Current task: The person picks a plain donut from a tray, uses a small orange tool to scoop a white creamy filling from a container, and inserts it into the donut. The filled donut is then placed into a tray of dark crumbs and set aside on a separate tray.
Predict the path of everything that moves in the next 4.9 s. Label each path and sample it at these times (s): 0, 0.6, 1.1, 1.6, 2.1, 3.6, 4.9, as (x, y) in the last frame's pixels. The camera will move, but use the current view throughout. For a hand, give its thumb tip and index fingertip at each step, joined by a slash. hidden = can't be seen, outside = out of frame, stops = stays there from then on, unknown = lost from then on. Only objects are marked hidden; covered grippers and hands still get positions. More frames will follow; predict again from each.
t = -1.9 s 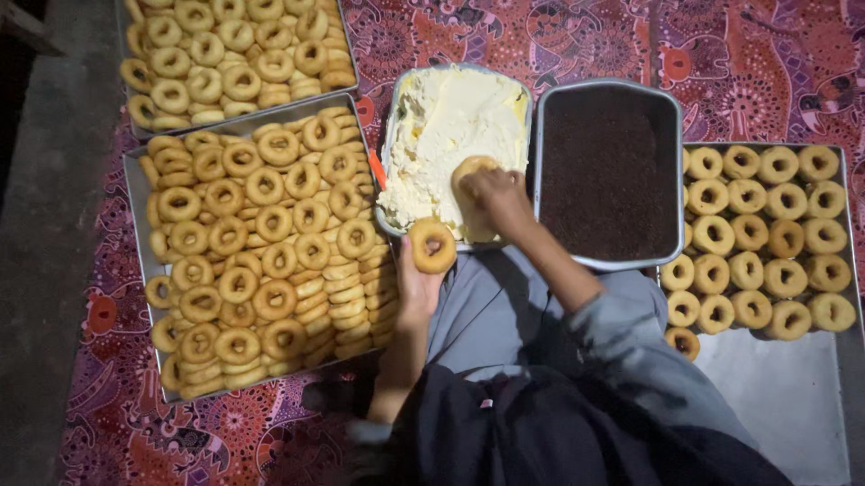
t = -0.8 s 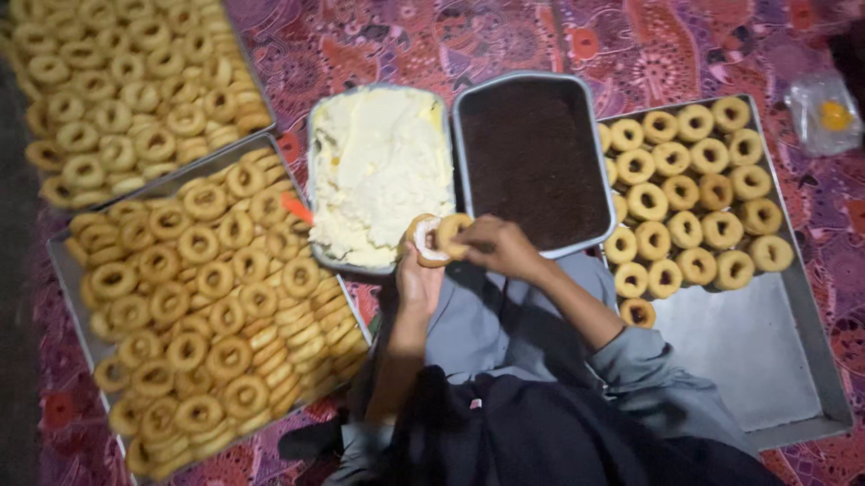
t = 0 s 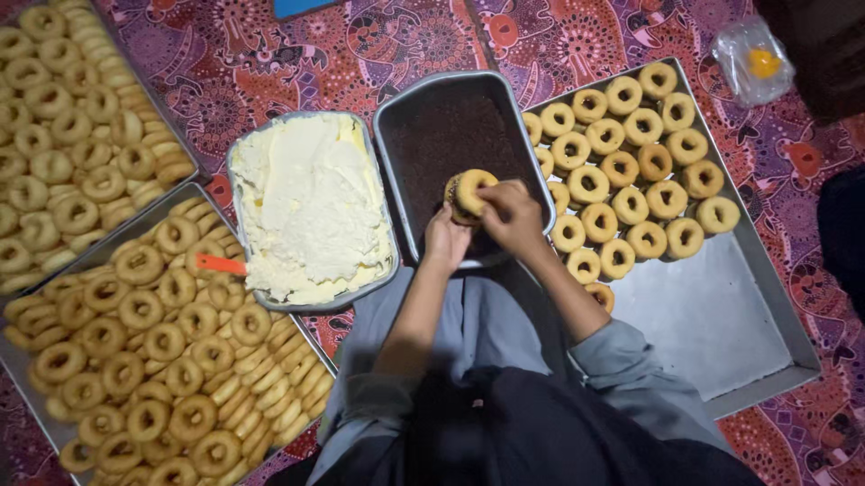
golden ring donut: (474, 190) (624, 254) (629, 297) stops
golden ring donut: (459, 204) (617, 267) hidden hidden hidden hidden hidden
golden ring donut: (216, 452) (216, 452) (216, 452) (190, 419) (365, 310) (458, 212) (652, 245)
golden ring donut: (173, 475) (173, 475) (173, 475) (183, 430) (325, 341) (412, 265) (642, 255)
left hand: (446, 203)/(461, 192) (408, 259)/(395, 239) outside (191, 420)/(148, 453) (323, 341)/(309, 335) (384, 265)/(404, 250) (433, 238)/(426, 222)
right hand: (489, 208)/(486, 190) (628, 260)/(635, 253) (625, 286)/(645, 291) (563, 256)/(586, 248) (353, 325)/(353, 302) (449, 234)/(448, 220) (651, 263)/(656, 251)

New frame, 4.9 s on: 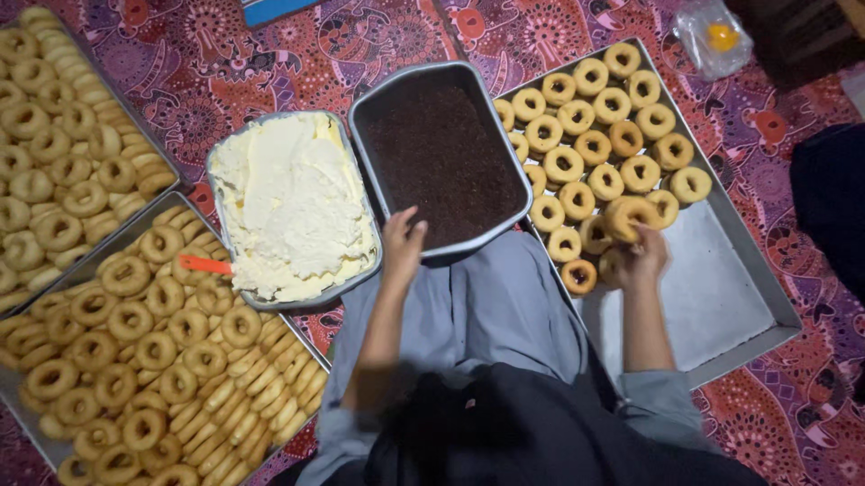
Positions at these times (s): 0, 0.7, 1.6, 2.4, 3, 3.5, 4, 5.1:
golden ring donut: (631, 217) (646, 248) (646, 259) stops
golden ring donut: hidden (164, 485) outside (171, 481) (158, 470) (157, 430) (351, 331) (265, 287)
golden ring donut: hidden hidden hidden hidden hidden (145, 422) (352, 348) (301, 307)
left hand: (419, 224)/(411, 210) (184, 465)/outside outside (170, 475)/outside (161, 468)/(138, 484) (158, 428)/(123, 439) (342, 351)/(333, 326) (267, 315)/(290, 285)
right hand: (632, 235)/(636, 222) (647, 229)/(681, 227) (412, 209)/(418, 189) (463, 197)/(459, 177) (482, 224)/(479, 220) (488, 222)/(488, 234) (365, 330)/(359, 304) (293, 294)/(277, 288)

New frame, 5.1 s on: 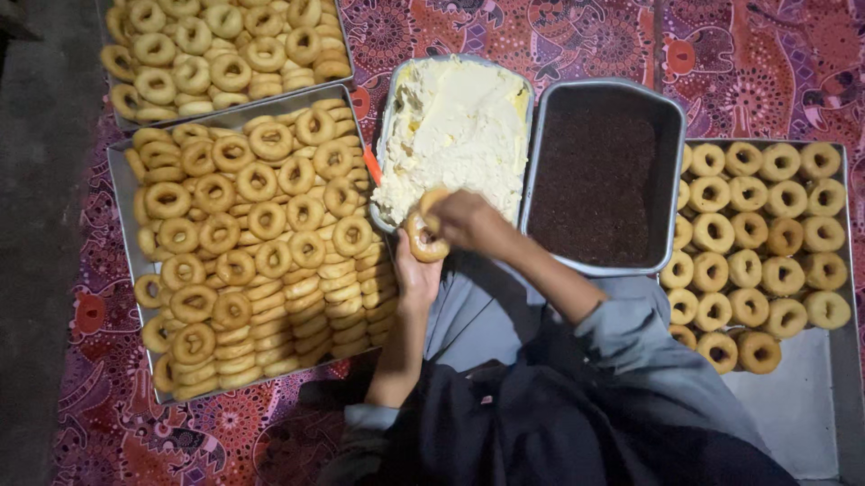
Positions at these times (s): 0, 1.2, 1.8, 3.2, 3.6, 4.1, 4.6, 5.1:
golden ring donut: (435, 205) (574, 206) (600, 192) (674, 376) stops
golden ring donut: (427, 239) (500, 220) (565, 200) hidden hidden hidden hidden hidden
golden ring donut: hidden hidden hidden (227, 299) (199, 327) (475, 250) (436, 228) (437, 222)
golden ring donut: hidden hidden hidden hidden (183, 335) (429, 283) (423, 247) (427, 249)
left hand: (398, 232)/(424, 216) (485, 218)/(493, 205) (554, 195)/(570, 192) (224, 296)/(212, 315) (172, 331)/(183, 330) (413, 271)/(420, 268) (395, 241)/(424, 227) (399, 242)/(426, 228)
right hand: (448, 224)/(440, 211) (561, 210)/(570, 206) (600, 213)/(604, 197) (699, 352)/(732, 363) (652, 307)/(671, 299) (464, 275)/(475, 260) (451, 238)/(444, 221) (451, 238)/(442, 224)

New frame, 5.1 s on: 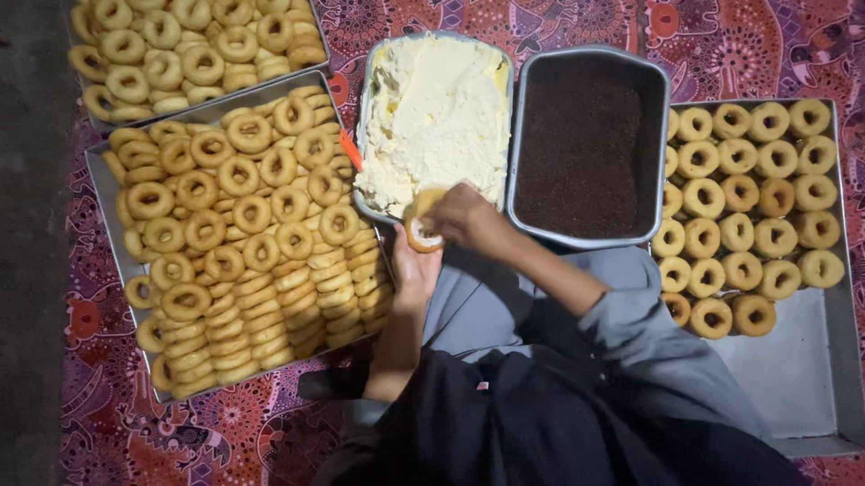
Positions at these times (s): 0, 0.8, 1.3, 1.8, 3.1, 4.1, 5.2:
golden ring donut: (431, 205) (592, 189) (595, 163) (778, 262) (779, 310) stops
golden ring donut: (424, 234) (553, 178) (566, 178) (769, 269) hidden hidden hidden
golden ring donut: hidden hidden hidden hidden (317, 231) (427, 188) (501, 188)
golden ring donut: hidden hidden hidden hidden (289, 236) (406, 235) (455, 222)
left hand: (395, 227)/(422, 212) (552, 184)/(544, 185) (556, 168)/(575, 163) (529, 194)/(532, 190) (317, 235)/(281, 236) (375, 233)/(401, 219) (430, 218)/(451, 203)
right hand: (447, 221)/(437, 207) (610, 191)/(606, 181) (609, 176)/(620, 159) (775, 273)/(788, 271) (690, 250)/(718, 249) (427, 211)/(419, 199) (503, 214)/(503, 200)

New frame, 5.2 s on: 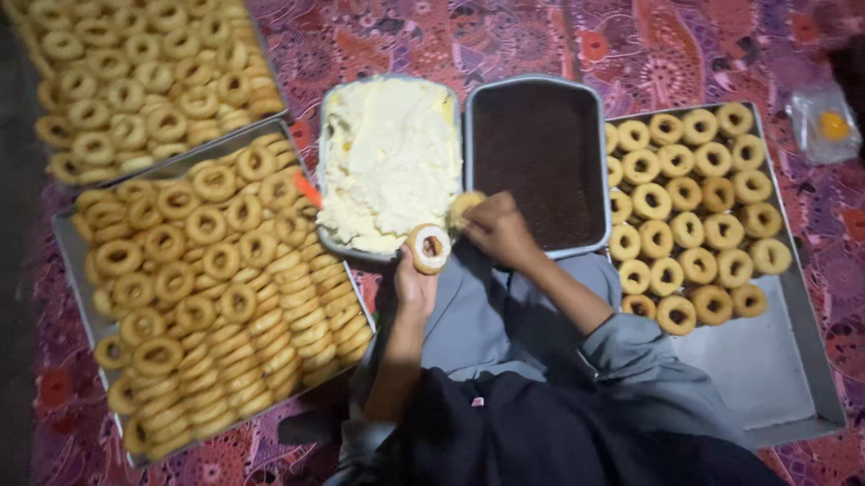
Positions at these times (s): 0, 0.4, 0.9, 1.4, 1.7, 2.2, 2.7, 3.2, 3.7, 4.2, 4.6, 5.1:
golden ring donut: (468, 211) (561, 203) (541, 180) (766, 282) (788, 304) (777, 288) stops
golden ring donut: (428, 247) (521, 205) (515, 198) (751, 288) hidden hidden hidden hidden hidden hidden hidden hidden
golden ring donut: hidden hidden hidden hidden hidden (269, 224) (273, 231) (403, 255) (377, 224) (378, 249) (489, 205) (559, 199)
golden ring donut: hidden hidden hidden hidden hidden hidden (259, 228) (378, 276) (374, 261) (387, 262) (440, 234) (505, 192)
left hand: (404, 246)/(423, 229) (519, 200)/(512, 187) (502, 188)/(521, 181) (513, 212)/(506, 190) (422, 265)/(417, 253) (260, 234)/(264, 244) (268, 230)/(242, 242) (375, 275)/(365, 272) (342, 261)/(367, 243) (365, 255)/(379, 237) (416, 228)/(436, 212) (500, 195)/(497, 193)
right hand: (472, 235)/(471, 222) (574, 205)/(569, 200) (543, 191)/(564, 162) (774, 284)/(771, 278) (801, 289)/(786, 282) (799, 266)/(831, 278) (686, 247)/(695, 249) (412, 257)/(407, 241) (398, 245)/(390, 231) (402, 260)/(394, 244) (489, 228)/(485, 217) (567, 200)/(558, 189)

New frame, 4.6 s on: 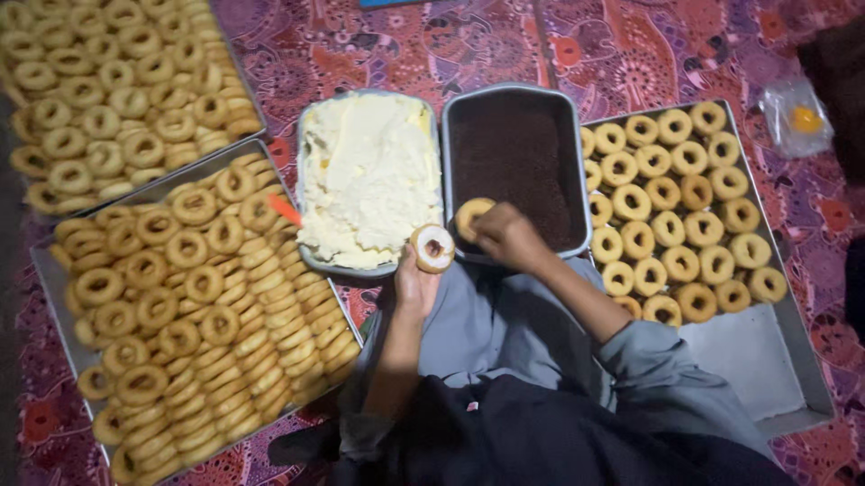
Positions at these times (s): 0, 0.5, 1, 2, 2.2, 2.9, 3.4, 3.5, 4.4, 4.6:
golden ring donut: (476, 219) (545, 209) (534, 191) (663, 377) (661, 382) (634, 405) (634, 405) (634, 405) hidden hidden
golden ring donut: (431, 248) (494, 204) (503, 206) (651, 383) hidden hidden hidden hidden hidden hidden
golden ring donut: hidden hidden hidden hidden hidden (232, 318) (227, 271) (288, 280) (368, 245) (364, 255)
golden ring donut: hidden hidden hidden hidden hidden (203, 280) (210, 262) (270, 272) (366, 285) (367, 287)
left hand: (406, 244)/(425, 227) (489, 207)/(486, 205) (491, 198)/(507, 191) (375, 287)/(366, 284) (308, 293)/(299, 293) (235, 318)/(221, 333) (223, 275)/(206, 289) (275, 287)/(268, 295) (333, 287)/(359, 266) (336, 286)/(360, 265)
right hand: (479, 240)/(474, 230) (555, 209)/(546, 199) (536, 195)/(551, 175) (656, 369)/(650, 363) (645, 367)/(646, 369) (651, 320)/(666, 311) (524, 291)/(533, 273) (456, 302)/(463, 270) (374, 258)/(367, 246) (374, 279)/(370, 272)

